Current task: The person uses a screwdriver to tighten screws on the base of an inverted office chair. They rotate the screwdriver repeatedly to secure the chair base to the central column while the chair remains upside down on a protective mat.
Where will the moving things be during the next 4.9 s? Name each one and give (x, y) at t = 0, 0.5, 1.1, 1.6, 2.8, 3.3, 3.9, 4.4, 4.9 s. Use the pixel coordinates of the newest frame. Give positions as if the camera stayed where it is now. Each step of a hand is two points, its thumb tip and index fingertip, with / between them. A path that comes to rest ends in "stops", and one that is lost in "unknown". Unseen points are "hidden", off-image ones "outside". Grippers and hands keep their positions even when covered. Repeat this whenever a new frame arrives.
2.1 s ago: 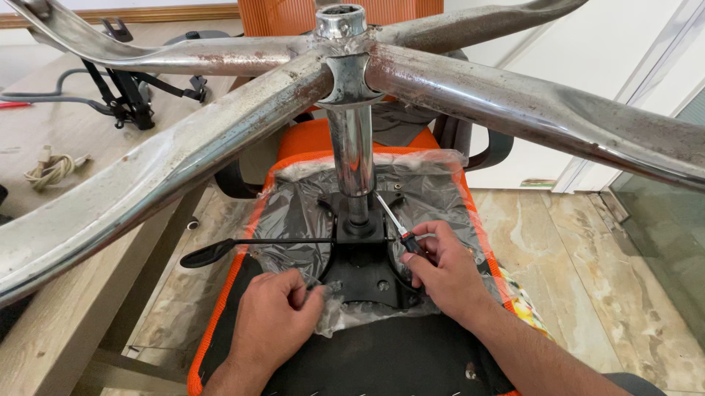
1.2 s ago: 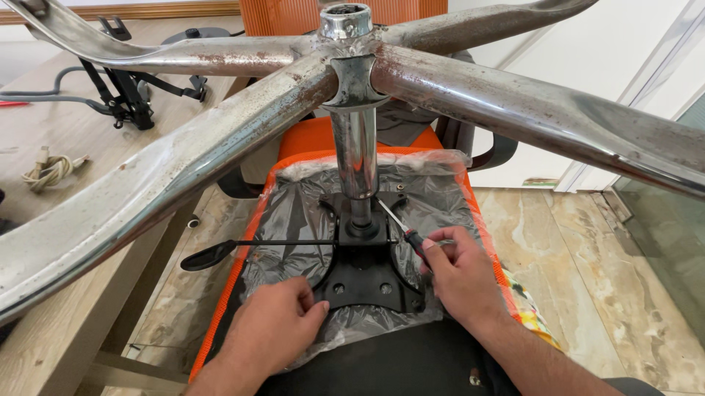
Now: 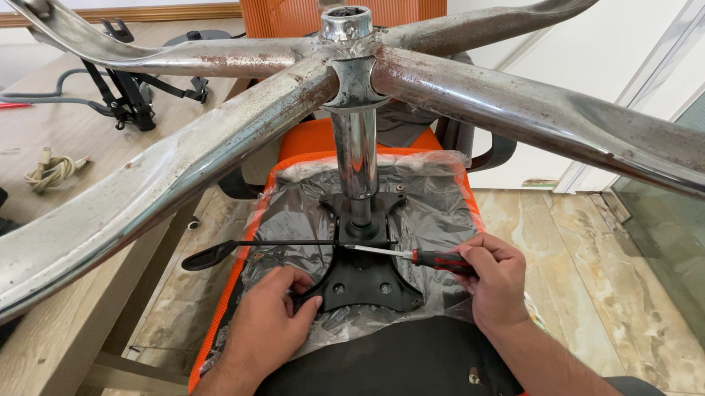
red and black screwdriver: (424, 257) (433, 264) (430, 240) (444, 242) (450, 239) (448, 244) (440, 240) (429, 234) (431, 233)
left hand: (320, 302)/(306, 282) (380, 306)/(376, 288) (400, 290)/(396, 279) (407, 316)/(409, 304) (417, 314)/(416, 293) (416, 310)/(415, 295) (415, 312)/(412, 294) stops
right hand: (468, 248)/(459, 257) (471, 223)/(457, 242) (454, 205)/(437, 206) (455, 195)/(437, 197) (457, 202)/(450, 190) (432, 214)/(443, 194) (424, 211)/(430, 191) (416, 248)/(409, 235) (416, 261)/(412, 266)

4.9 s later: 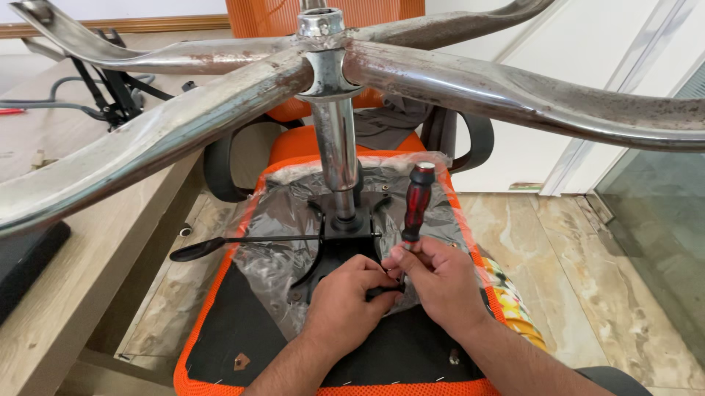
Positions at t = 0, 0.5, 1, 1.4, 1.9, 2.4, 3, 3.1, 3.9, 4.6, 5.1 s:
red and black screwdriver: (412, 227) (412, 226) (421, 234) (418, 237) (419, 231) (423, 238) (418, 232) stops
right hand: (399, 253)/(395, 259) (398, 257)/(405, 263) (399, 261)/(404, 263) (401, 263)/(397, 261) (402, 263)/(401, 265) (401, 267)/(406, 264) (402, 264)/(413, 272) (400, 260)/(406, 268) stops

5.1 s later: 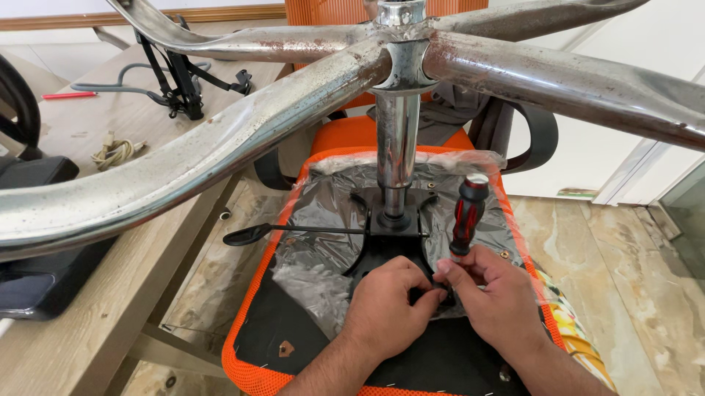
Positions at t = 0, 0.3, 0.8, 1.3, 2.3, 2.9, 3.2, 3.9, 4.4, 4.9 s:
left hand: (440, 298)/(427, 296) (439, 298)/(427, 295) (438, 294)/(427, 292) (438, 294)/(425, 294) (438, 292)/(425, 293) (432, 314)/(429, 285) (383, 273)/(374, 257) (385, 291)/(375, 280) stops
right hand: (446, 266)/(449, 270) (445, 264)/(448, 262) (460, 258)/(451, 229) (466, 260)/(451, 238) (461, 260)/(452, 233) (459, 258)/(452, 241) (462, 263)/(454, 244) (467, 161)/(448, 193) (433, 166)/(448, 203) (439, 167)/(450, 207)

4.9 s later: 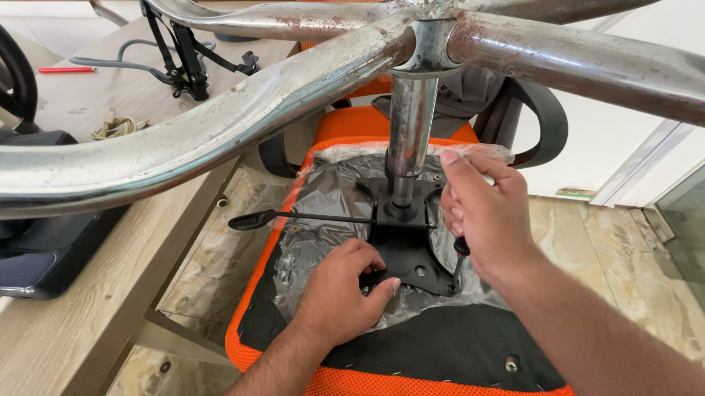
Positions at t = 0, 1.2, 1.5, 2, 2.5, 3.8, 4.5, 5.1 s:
right hand: (451, 157)/(460, 198) (443, 164)/(469, 197) (451, 155)/(452, 176) (436, 173)/(464, 201) (471, 154)/(455, 198) (448, 183)/(429, 212) (458, 170)/(451, 192) (468, 195)/(492, 217)

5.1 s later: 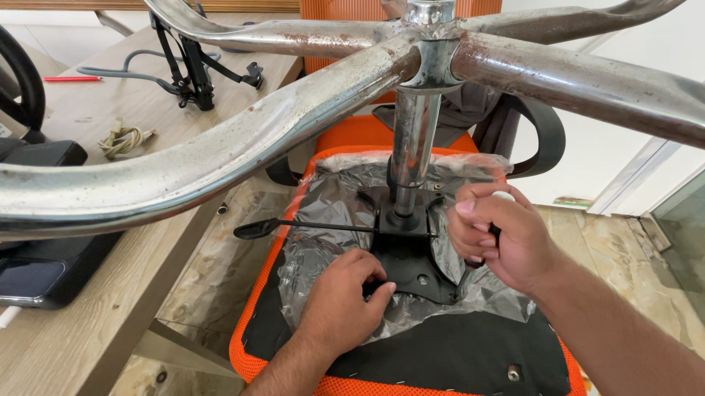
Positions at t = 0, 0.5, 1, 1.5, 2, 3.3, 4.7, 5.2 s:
right hand: (469, 205)/(494, 227) (495, 173)/(482, 218) (461, 188)/(455, 227) (462, 188)/(471, 222) (462, 183)/(476, 221) (471, 180)/(482, 212) (472, 182)/(470, 205) (453, 200)/(433, 214)

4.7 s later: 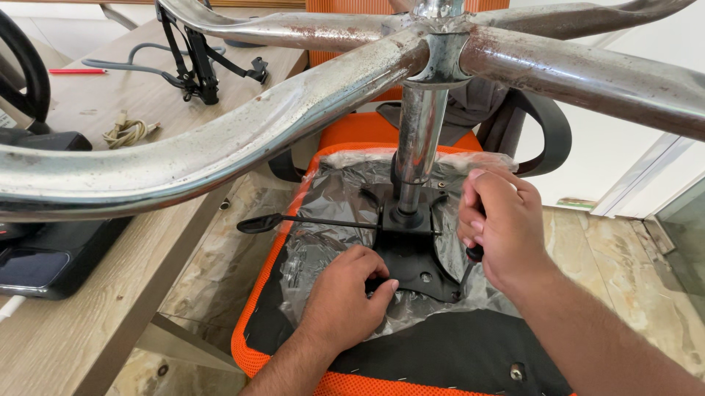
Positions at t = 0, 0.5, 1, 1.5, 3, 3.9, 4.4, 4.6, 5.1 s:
right hand: (478, 179)/(475, 203) (458, 197)/(438, 211) (477, 179)/(462, 183) (494, 171)/(453, 197) (479, 180)/(433, 178) (467, 170)/(462, 199) (465, 172)/(461, 200) (467, 171)/(462, 197) (450, 174)/(448, 204)

